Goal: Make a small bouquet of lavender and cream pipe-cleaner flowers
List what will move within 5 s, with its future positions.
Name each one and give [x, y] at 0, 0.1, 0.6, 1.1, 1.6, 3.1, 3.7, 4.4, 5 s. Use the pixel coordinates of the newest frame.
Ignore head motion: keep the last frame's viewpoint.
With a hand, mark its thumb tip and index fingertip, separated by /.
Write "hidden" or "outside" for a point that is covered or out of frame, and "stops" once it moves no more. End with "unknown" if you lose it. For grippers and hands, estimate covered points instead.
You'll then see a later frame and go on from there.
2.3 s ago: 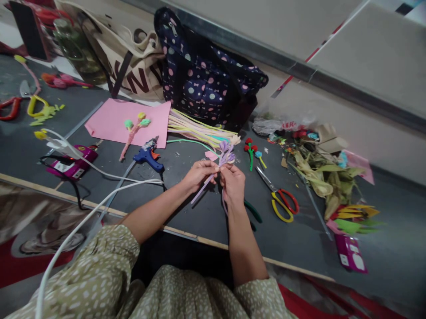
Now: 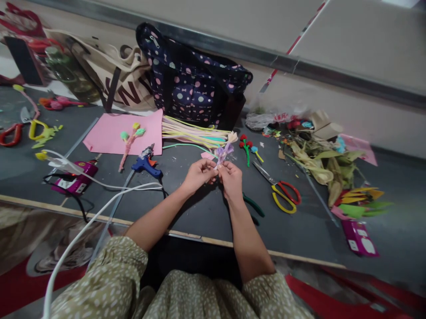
left hand: [220, 172]/[215, 168] [219, 172]/[215, 168] [216, 169]/[215, 170] [215, 171]/[213, 172] [214, 171]/[215, 170] [210, 169]/[206, 170] [211, 169]/[211, 167] [211, 167]/[215, 168] [212, 167]/[211, 169]

